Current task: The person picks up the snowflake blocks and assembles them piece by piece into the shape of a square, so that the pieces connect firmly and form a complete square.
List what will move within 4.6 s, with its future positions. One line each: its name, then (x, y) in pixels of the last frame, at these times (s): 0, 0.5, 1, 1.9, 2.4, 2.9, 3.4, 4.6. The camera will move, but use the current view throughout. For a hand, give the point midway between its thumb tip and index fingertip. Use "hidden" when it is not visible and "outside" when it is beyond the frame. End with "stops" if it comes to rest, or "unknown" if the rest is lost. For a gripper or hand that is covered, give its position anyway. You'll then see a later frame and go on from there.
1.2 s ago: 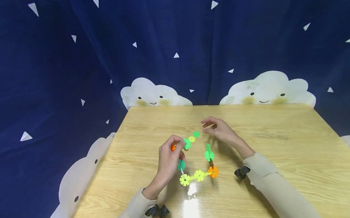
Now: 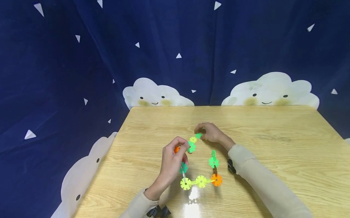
multicolored snowflake block assembly: (201, 181) (204, 182) (204, 182) (207, 180) (207, 181) (207, 183) (206, 182) (208, 173)
green snowflake block: (191, 147) (194, 148) (195, 148) (196, 146) (196, 147) (197, 148) (196, 149) (184, 144)
green snowflake block: (199, 136) (203, 140) (202, 141) (204, 141) (202, 142) (203, 144) (201, 144) (193, 139)
right hand: (199, 135) (203, 141) (204, 139) (208, 140) (206, 142) (205, 144) (204, 144) (200, 123)

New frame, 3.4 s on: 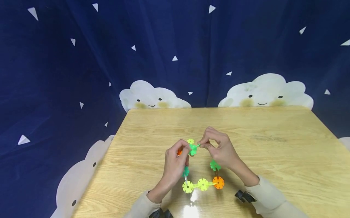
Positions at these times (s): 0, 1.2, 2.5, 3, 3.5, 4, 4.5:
multicolored snowflake block assembly: (203, 184) (205, 175) stops
green snowflake block: (193, 151) (180, 146) stops
green snowflake block: (196, 146) (188, 141) stops
yellow snowflake block: (190, 142) (190, 142) (192, 142) (193, 147) (193, 147) (194, 148) (196, 147)
right hand: (200, 146) (197, 125) (193, 142) (196, 146) stops

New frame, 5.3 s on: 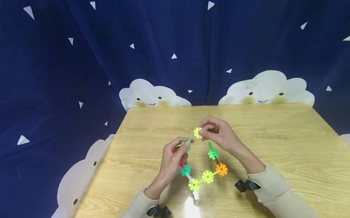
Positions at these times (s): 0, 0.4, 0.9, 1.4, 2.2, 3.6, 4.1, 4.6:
multicolored snowflake block assembly: (208, 177) (208, 177) (207, 177) (204, 181) (208, 159) (211, 163) (212, 166) (211, 167)
green snowflake block: (190, 140) (192, 141) (191, 140) (188, 138) (184, 134) hidden hidden hidden
yellow snowflake block: (199, 133) (197, 134) (195, 136) (192, 137) (185, 127) (191, 134) (191, 138) (192, 140)
left hand: (193, 143) (194, 143) (194, 142) (192, 143) (187, 136) (191, 136) (191, 139) (192, 139)
right hand: (201, 131) (200, 132) (198, 134) (195, 136) (205, 135) (202, 141) (202, 144) (201, 145)

